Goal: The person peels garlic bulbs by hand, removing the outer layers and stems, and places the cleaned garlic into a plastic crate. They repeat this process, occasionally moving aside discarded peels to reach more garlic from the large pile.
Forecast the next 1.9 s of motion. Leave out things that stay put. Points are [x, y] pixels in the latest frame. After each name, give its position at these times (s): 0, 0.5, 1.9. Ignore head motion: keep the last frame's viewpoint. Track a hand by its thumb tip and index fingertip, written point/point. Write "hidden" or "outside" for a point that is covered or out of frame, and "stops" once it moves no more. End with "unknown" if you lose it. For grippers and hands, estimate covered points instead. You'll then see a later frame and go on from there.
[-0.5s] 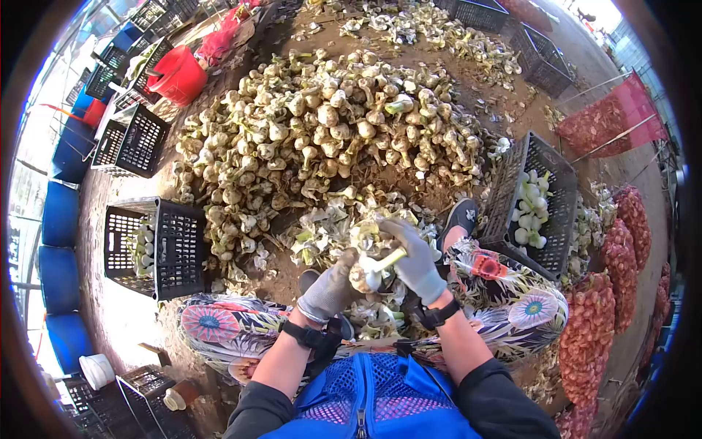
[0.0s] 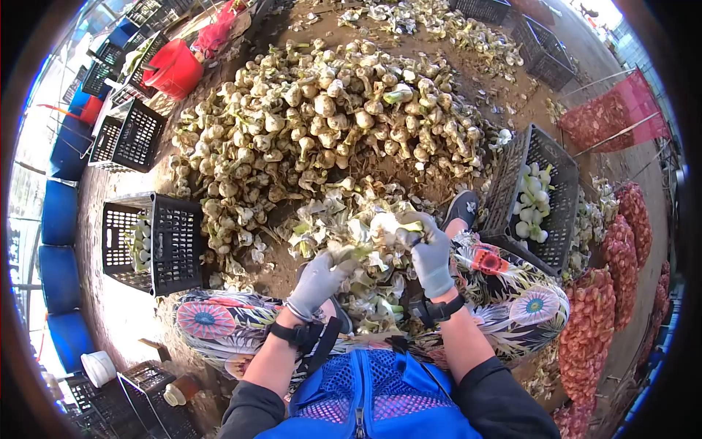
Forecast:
garlic bulb with green stem: [385, 227] [361, 234] [366, 240]
left hand: [349, 253]/[347, 249] [349, 250]/[351, 234] [357, 250]/[356, 262]
right hand: [400, 231]/[400, 221] [386, 257]/[369, 237] [385, 241]/[385, 231]

